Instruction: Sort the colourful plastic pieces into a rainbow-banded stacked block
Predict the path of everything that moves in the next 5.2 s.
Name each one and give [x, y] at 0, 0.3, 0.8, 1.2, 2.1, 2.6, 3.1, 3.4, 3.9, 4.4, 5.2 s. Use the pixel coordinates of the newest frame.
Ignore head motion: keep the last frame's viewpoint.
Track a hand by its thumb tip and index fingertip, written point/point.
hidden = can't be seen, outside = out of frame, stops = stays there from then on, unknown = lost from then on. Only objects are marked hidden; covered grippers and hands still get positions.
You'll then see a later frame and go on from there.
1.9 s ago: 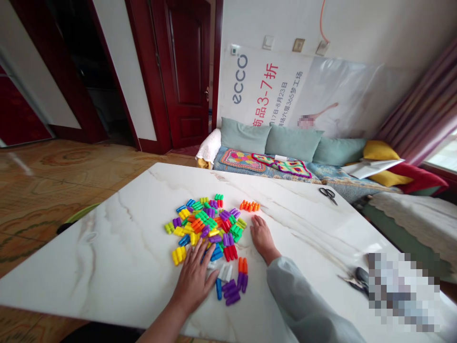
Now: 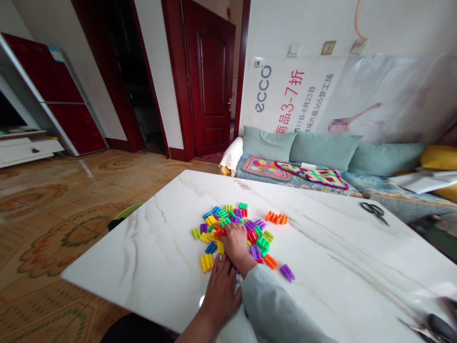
orange plastic piece: [220, 232] [238, 228] [288, 229] [285, 224] stops
right hand: [226, 235]/[224, 233] [246, 232]/[241, 227] [295, 231]/[291, 227] [294, 229]/[292, 225] [285, 257]/[281, 243] [284, 256]/[280, 244] [284, 256]/[280, 243] [284, 256]/[280, 243] [286, 257]/[281, 244] [286, 257]/[281, 244] [254, 232]/[245, 226]

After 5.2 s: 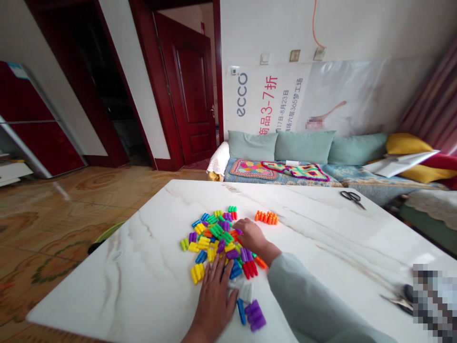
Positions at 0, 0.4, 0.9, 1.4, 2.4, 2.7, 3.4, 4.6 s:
orange plastic piece: hidden hidden [234, 241] [235, 237] [268, 296] [265, 301] [284, 258] [263, 224]
lime green plastic piece: hidden hidden hidden hidden [258, 282] [247, 281] hidden hidden
left hand: [231, 287]/[233, 261] [231, 286]/[233, 261] [232, 288]/[233, 261] [232, 288]/[233, 261] [259, 285]/[254, 268] [254, 285]/[251, 275] outside/[282, 321] [233, 291]/[244, 268]
right hand: [243, 234]/[234, 229] [235, 236]/[228, 231] [248, 230]/[244, 229] [237, 240]/[234, 236] [267, 288]/[263, 283] [263, 299]/[263, 291] [284, 258]/[283, 254] [268, 227]/[267, 230]

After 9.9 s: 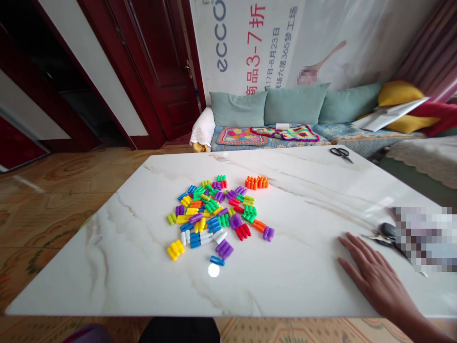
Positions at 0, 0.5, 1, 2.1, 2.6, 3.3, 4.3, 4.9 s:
orange plastic piece: [258, 226] [258, 226] [258, 226] [262, 225] [266, 189] [258, 185] stops
right hand: [341, 261]/[340, 238] [343, 261]/[340, 238] [343, 260]/[341, 239] [268, 228]/[262, 220] [265, 192]/[266, 192] [261, 196]/[259, 194] [212, 201]/[211, 192] [260, 200]/[253, 204]

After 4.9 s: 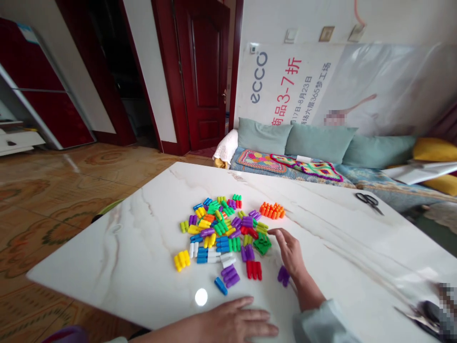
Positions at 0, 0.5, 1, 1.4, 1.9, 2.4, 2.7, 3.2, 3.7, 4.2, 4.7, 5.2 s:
orange plastic piece: hidden hidden [227, 217] [268, 226] [290, 224] [283, 218] stops
orange plastic piece: [209, 217] [209, 217] [209, 217] [209, 217] [209, 217] [209, 217] [209, 217] [209, 217] [214, 218] [221, 220] [225, 217] [242, 210]
left hand: outside [228, 218]/[227, 212] [226, 219]/[230, 218] [270, 222]/[262, 221] [274, 254]/[273, 243] [271, 252]/[268, 244] [276, 252]/[271, 243] [198, 221]/[209, 217] [209, 224]/[217, 216] [214, 222]/[218, 219] [223, 220]/[231, 215] [241, 215]/[242, 210]
right hand: [277, 231]/[268, 233] [256, 243]/[251, 239] [258, 244]/[253, 241] [271, 236]/[273, 226] [291, 226]/[289, 224] [287, 220]/[285, 214] [281, 223]/[282, 221] [269, 230]/[268, 229] [270, 229]/[268, 229] [270, 229]/[268, 229] [263, 229]/[259, 229] [262, 228]/[260, 226]

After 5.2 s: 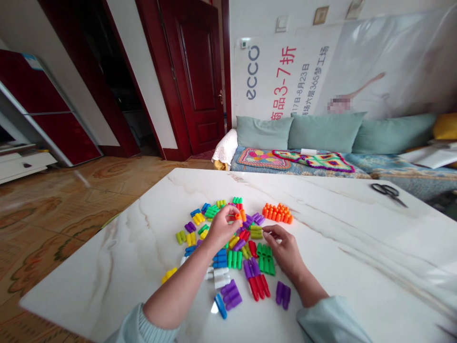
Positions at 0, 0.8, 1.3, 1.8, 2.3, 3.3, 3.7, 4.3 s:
orange plastic piece: [240, 216] [275, 224] [276, 226] [272, 223] [271, 219] stops
yellow plastic piece: [233, 242] hidden hidden hidden hidden [233, 238] [232, 240] [230, 232]
left hand: [240, 222]/[240, 215] [264, 231]/[264, 230] [277, 270]/[273, 250] [274, 266]/[271, 250] [274, 266]/[271, 245] [227, 246]/[235, 235] [230, 249]/[236, 238] [227, 225]/[232, 226]
right hand: [264, 234]/[262, 232] [274, 227]/[276, 222] [280, 227]/[281, 223] [276, 230]/[274, 230] [269, 234]/[268, 226] [272, 233]/[268, 233] stops

